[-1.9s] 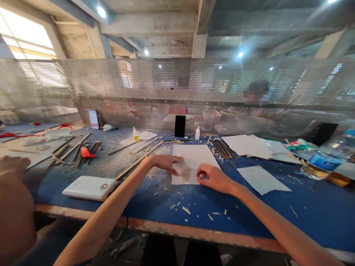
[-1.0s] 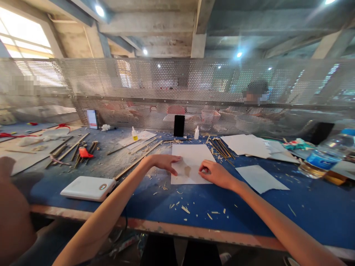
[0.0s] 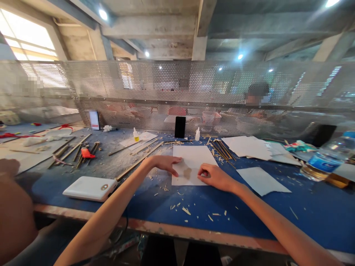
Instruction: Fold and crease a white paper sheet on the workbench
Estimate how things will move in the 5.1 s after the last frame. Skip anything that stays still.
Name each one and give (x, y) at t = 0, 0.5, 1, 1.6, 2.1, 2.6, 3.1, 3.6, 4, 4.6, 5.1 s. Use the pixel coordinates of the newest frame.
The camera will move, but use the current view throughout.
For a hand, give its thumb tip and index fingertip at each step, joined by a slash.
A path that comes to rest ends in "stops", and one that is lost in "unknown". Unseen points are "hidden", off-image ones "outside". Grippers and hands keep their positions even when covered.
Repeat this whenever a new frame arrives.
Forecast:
small bamboo sliver: (198, 176) (202, 171) (201, 173) (200, 173) (200, 175) (201, 172) (203, 171) (202, 173) (204, 171) (205, 171) (201, 175)
right hand: (201, 176)/(201, 176) (204, 173)/(204, 174) (204, 174)/(204, 175) (201, 174)/(203, 176) (202, 174)/(203, 176) (203, 172)/(204, 174) (205, 171)/(205, 173) (204, 173)/(205, 174) (206, 171)/(207, 172) (206, 171)/(207, 172) (201, 176)/(203, 177)

